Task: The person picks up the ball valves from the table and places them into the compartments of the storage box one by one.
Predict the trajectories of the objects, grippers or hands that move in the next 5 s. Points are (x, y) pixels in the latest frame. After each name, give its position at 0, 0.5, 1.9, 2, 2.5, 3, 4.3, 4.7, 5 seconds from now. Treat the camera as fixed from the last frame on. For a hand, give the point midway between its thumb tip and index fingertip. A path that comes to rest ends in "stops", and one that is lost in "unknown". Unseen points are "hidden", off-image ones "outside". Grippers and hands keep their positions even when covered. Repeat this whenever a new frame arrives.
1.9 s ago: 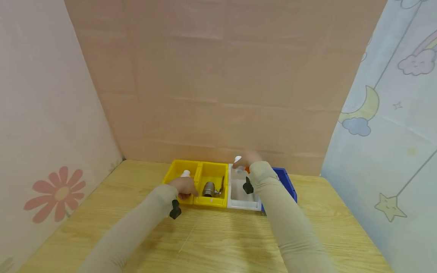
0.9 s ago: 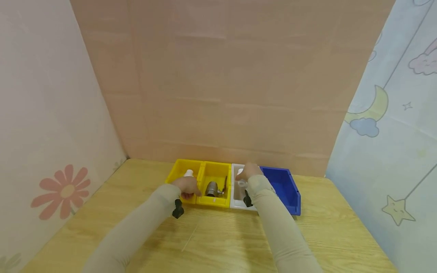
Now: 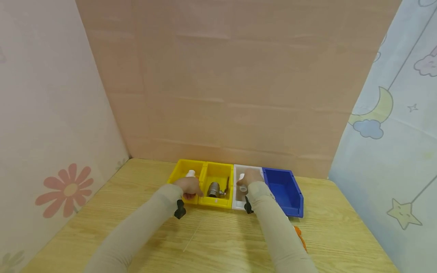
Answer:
right hand: (244, 185) (243, 184) (244, 185) (244, 184) (244, 185) (245, 180) (284, 198) (290, 219) (293, 223)

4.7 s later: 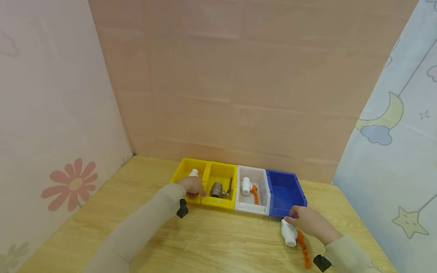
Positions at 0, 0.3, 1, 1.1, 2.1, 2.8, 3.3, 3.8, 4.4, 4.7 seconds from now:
white ball valve with orange handle: (292, 235) (292, 235) (291, 235) (291, 235) (291, 235) (292, 236) (292, 224) (293, 203) (292, 190) (288, 181)
right hand: (292, 223) (294, 228) (291, 235) (290, 235) (290, 239) (290, 240) (291, 228) (294, 211) (291, 195) (286, 180)

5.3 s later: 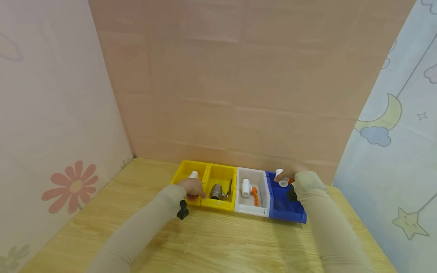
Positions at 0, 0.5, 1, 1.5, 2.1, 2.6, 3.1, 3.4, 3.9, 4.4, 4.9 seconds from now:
white ball valve with orange handle: (283, 178) (282, 181) (279, 184) (278, 185) (278, 189) stops
right hand: (284, 181) (284, 183) (280, 187) (280, 188) (281, 193) (281, 195) stops

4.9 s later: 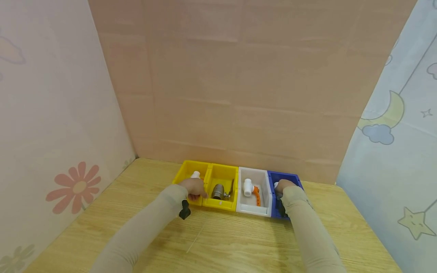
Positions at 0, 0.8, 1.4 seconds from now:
right hand: (283, 197) (282, 179) (276, 175)

